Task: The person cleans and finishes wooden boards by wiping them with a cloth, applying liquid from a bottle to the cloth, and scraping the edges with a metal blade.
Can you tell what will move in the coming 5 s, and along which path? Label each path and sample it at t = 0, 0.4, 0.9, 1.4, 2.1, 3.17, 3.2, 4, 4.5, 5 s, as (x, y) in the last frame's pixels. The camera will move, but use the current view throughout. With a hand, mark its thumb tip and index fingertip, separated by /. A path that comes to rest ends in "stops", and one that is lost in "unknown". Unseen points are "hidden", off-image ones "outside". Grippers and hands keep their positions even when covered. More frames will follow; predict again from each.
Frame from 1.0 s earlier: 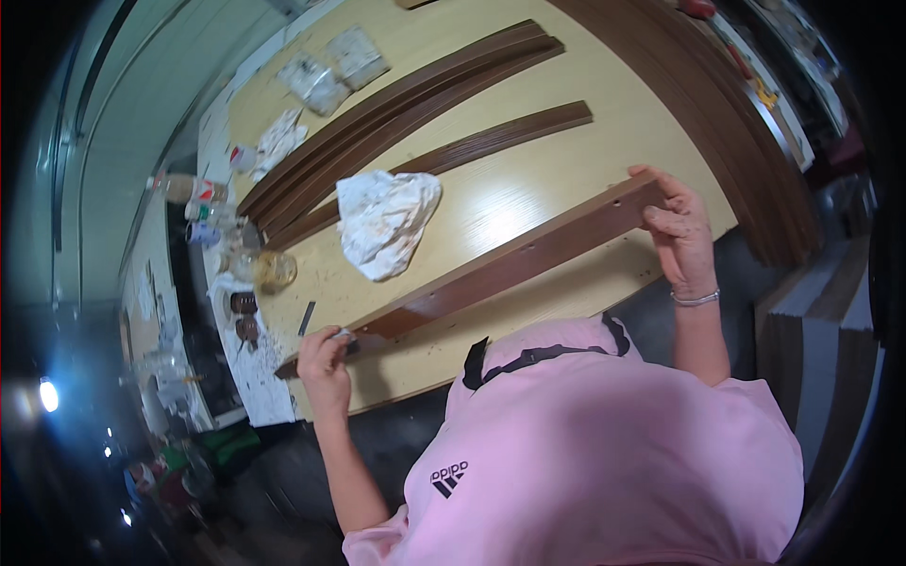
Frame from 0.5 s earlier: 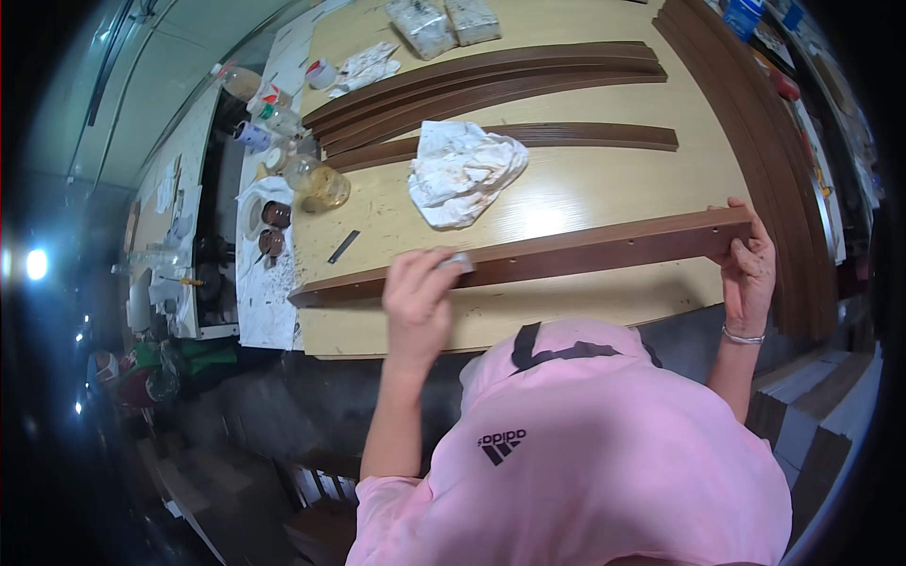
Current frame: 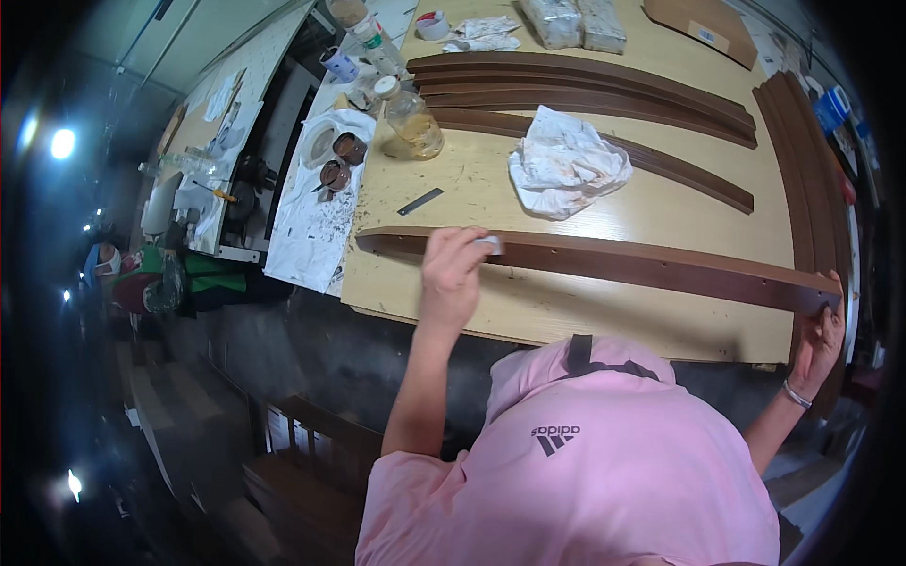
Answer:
long brown wooden board: (602, 260) (593, 263) (586, 260) (585, 254) (587, 244) (587, 244) (586, 243) (594, 240) (642, 248) (703, 258)
small folded gray-white pad: (491, 245) (354, 242) (354, 241) (338, 245) (369, 240) (402, 235) (406, 236) (557, 245) (720, 271) (799, 278)
left hand: (480, 257)/(488, 248) (358, 251)/(358, 242) (353, 248)/(353, 237) (345, 253)/(340, 242) (369, 252)/(374, 243) (417, 246)/(412, 235) (410, 245)/(404, 233) (548, 261)/(564, 249) (707, 280)/(726, 281) (786, 301)/(799, 301)
right hand: (826, 308)/(829, 275) (834, 316)/(838, 283) (825, 309)/(827, 276) (818, 288)/(813, 270) (806, 270)/(803, 267) (806, 275)/(803, 271) (806, 273)/(803, 269) (806, 266)/(803, 261) (792, 266)/(781, 266) (826, 288)/(779, 263)

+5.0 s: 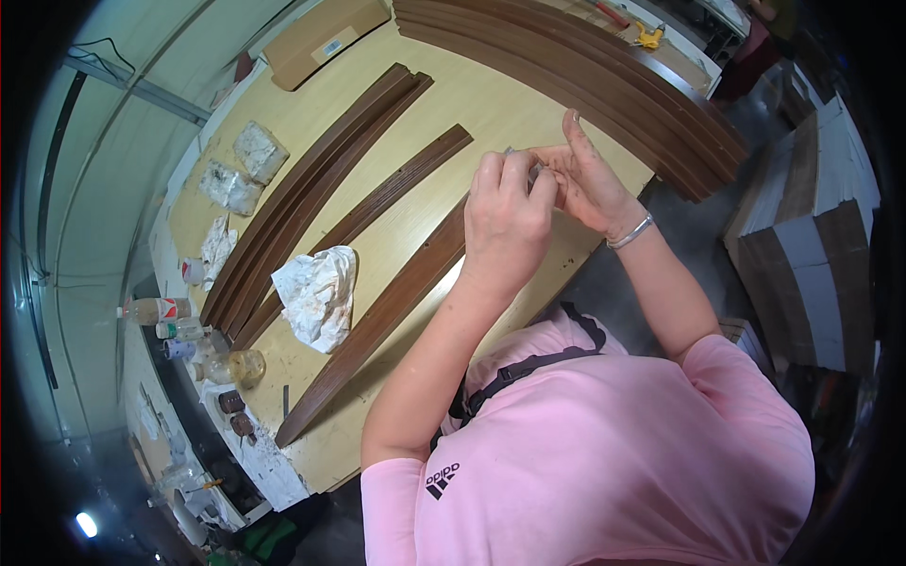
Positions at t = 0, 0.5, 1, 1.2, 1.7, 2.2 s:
long brown wooden board: (413, 280) (413, 281) (396, 318) (407, 308) (422, 305) (428, 317)
small folded gray-white pad: (521, 160) (408, 308) (318, 408) (305, 422) (285, 446) hidden
left hand: (534, 194)/(545, 175) (410, 334)/(414, 309) (325, 417)/(321, 410) (311, 429)/(307, 424) (290, 452)/(286, 448) (287, 411)/(281, 400)
right hand: (573, 111)/(504, 164) (560, 118)/(512, 161) (552, 147)/(544, 149) (566, 129)/(557, 134) (580, 123)/(574, 129) (571, 155)/(566, 159)

